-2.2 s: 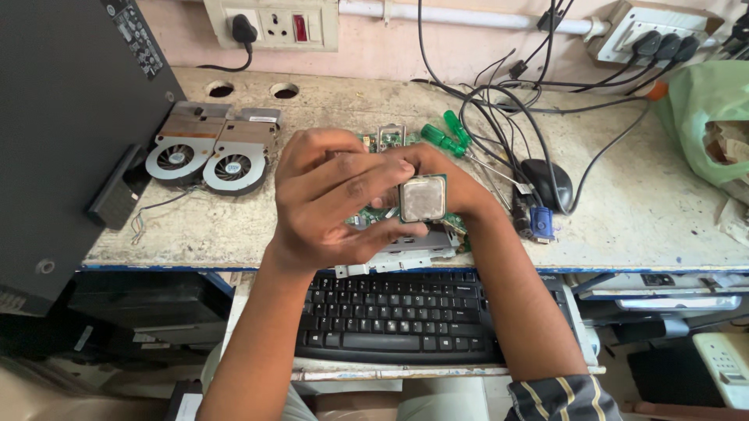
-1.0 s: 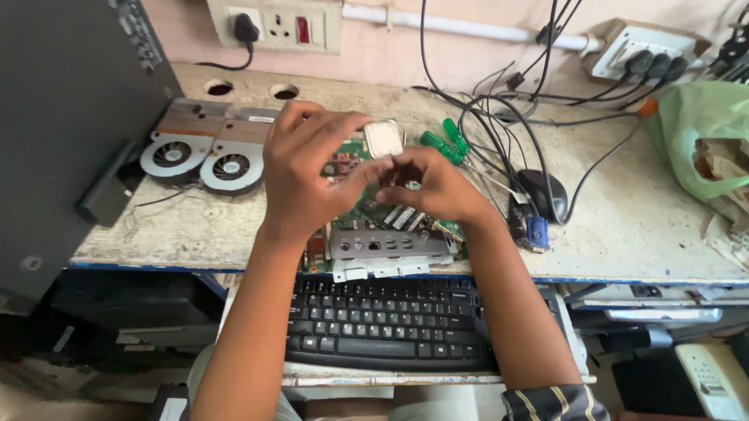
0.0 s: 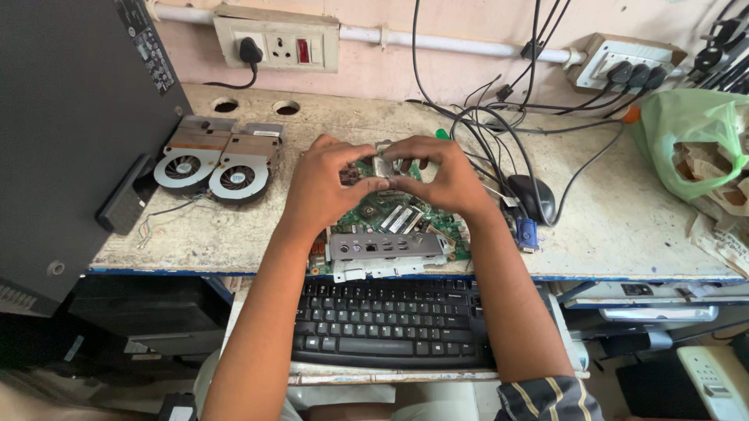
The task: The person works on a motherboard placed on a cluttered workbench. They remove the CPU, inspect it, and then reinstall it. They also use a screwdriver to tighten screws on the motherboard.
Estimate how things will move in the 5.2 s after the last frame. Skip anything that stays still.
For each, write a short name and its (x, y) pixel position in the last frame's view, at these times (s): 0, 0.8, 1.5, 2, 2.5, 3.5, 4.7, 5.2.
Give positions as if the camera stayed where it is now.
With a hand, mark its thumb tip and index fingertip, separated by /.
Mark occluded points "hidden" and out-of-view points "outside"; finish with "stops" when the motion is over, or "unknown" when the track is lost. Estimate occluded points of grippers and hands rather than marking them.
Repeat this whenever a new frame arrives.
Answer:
square silver CPU chip: (385, 167) (391, 171) (388, 177) stops
left hand: (388, 189)/(374, 151) (364, 154)/(352, 144) (363, 158)/(353, 151) (363, 160)/(353, 154) (364, 161)/(353, 155) (363, 161)/(355, 156) (317, 140)/(328, 135) (271, 128)/(282, 125)
right hand: (390, 185)/(383, 156) (401, 186)/(394, 169) (401, 188)/(396, 175) (400, 190)/(396, 179) (397, 190)/(395, 179) (397, 190)/(393, 181) (391, 187)/(384, 179) (389, 184)/(384, 177)

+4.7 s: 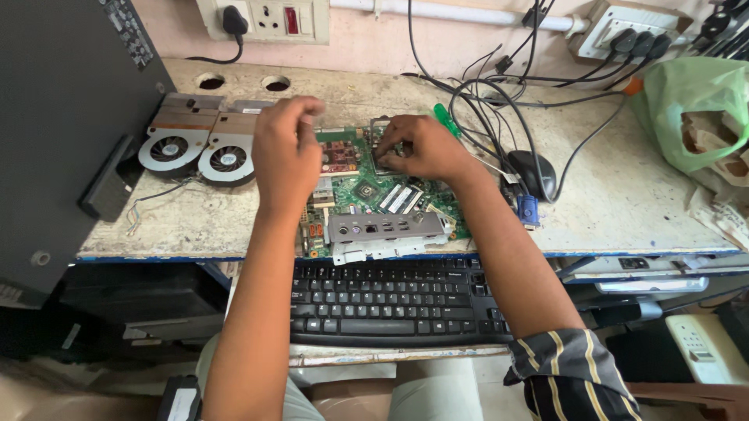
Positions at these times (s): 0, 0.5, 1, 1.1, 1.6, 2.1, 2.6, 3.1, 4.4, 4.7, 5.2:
left hand: (307, 115)/(319, 108) (256, 102)/(269, 98) (270, 110)/(281, 103) (272, 111)/(282, 103) (275, 111)/(286, 107) (280, 113)/(291, 107) (369, 164)/(363, 151) (379, 191)/(372, 176) (350, 145)/(344, 144) (353, 149)/(346, 147) (342, 143)/(340, 142)
right hand: (387, 165)/(380, 156) (385, 161)/(380, 153) (389, 159)/(383, 149) (388, 159)/(383, 149) (386, 159)/(384, 148) (386, 162)/(382, 151) (403, 122)/(394, 109) (421, 126)/(406, 123) (381, 185)/(378, 155) (373, 159)/(380, 148) (372, 160)/(371, 146)

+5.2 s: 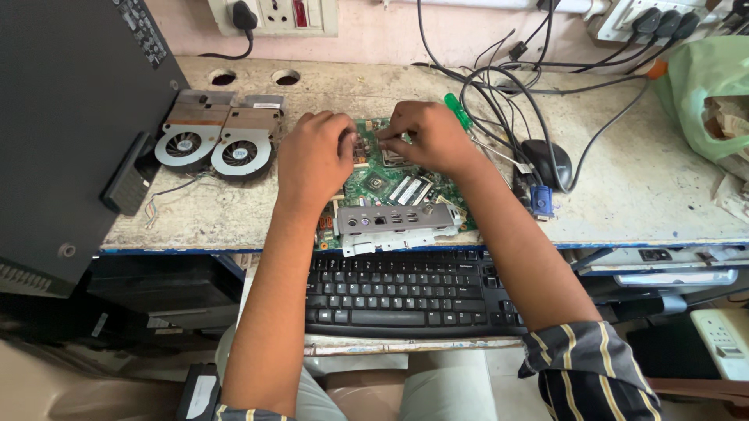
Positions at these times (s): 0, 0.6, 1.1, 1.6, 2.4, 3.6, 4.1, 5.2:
left hand: (350, 134)/(349, 133) (325, 139)/(334, 122) (301, 132)/(304, 113) (276, 116)/(275, 106) (306, 144)/(298, 137) (306, 131)/(289, 149) (318, 148)/(294, 160) (318, 141)/(294, 164)
right hand: (382, 150)/(380, 136) (377, 130)/(377, 146) (370, 142)/(381, 141) (411, 138)/(415, 124) (427, 126)/(429, 121) (439, 125)/(452, 143) (446, 135)/(468, 154) (439, 124)/(463, 158)

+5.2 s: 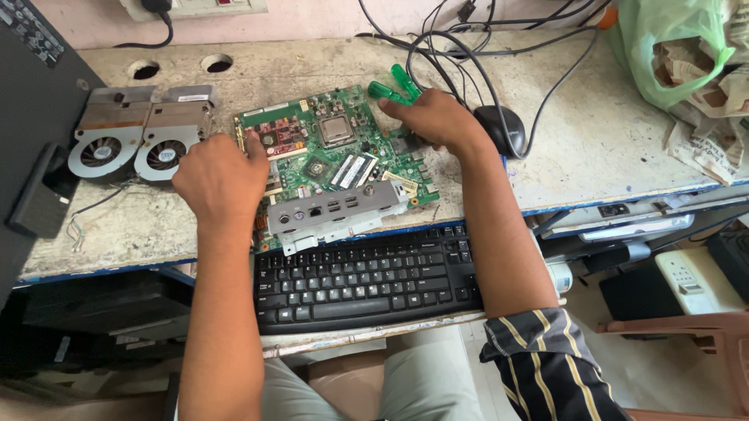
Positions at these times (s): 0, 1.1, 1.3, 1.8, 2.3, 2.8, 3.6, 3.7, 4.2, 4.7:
square silver CPU chip: (335, 129) (330, 88) stops
green motherboard: (329, 166) (321, 133) (317, 129) (312, 128) (305, 135) stops
left hand: (254, 136)/(232, 163) (225, 112)/(218, 125) (203, 102)/(202, 118) (130, 100)/(191, 97) (118, 109)/(205, 90) (117, 118)/(203, 83) (114, 124)/(203, 80) (115, 124)/(203, 80) (120, 123)/(200, 77) (126, 125)/(195, 71)
right hand: (382, 105)/(413, 138) (389, 75)/(406, 106) (388, 74)/(403, 103) (396, 61)/(413, 106) (389, 65)/(403, 103) (388, 67)/(408, 108) (388, 69)/(415, 107) (387, 68)/(415, 105) stops

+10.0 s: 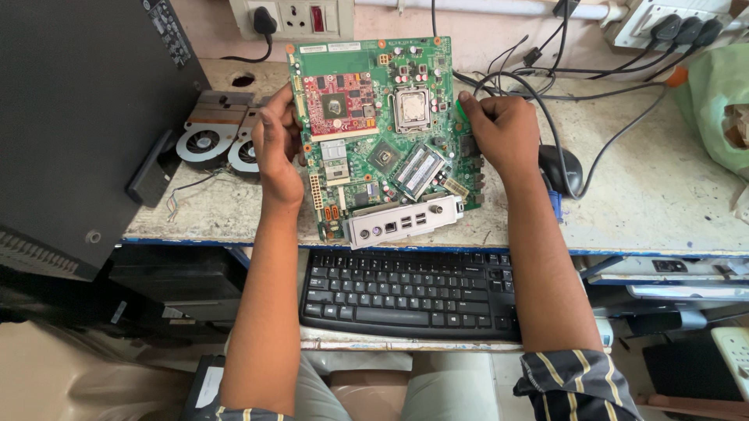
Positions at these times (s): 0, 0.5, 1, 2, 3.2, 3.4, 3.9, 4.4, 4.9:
left hand: (261, 112)/(304, 77) (266, 110)/(303, 78) (298, 126)/(306, 81) (305, 132)/(306, 80) stops
right hand: (463, 95)/(480, 132) (464, 95)/(481, 130) (464, 95)/(482, 131) (466, 95)/(484, 132) (469, 129)/(463, 100) (472, 146)/(466, 103) (474, 138)/(480, 113) (472, 149)/(476, 118) (469, 149)/(476, 120)

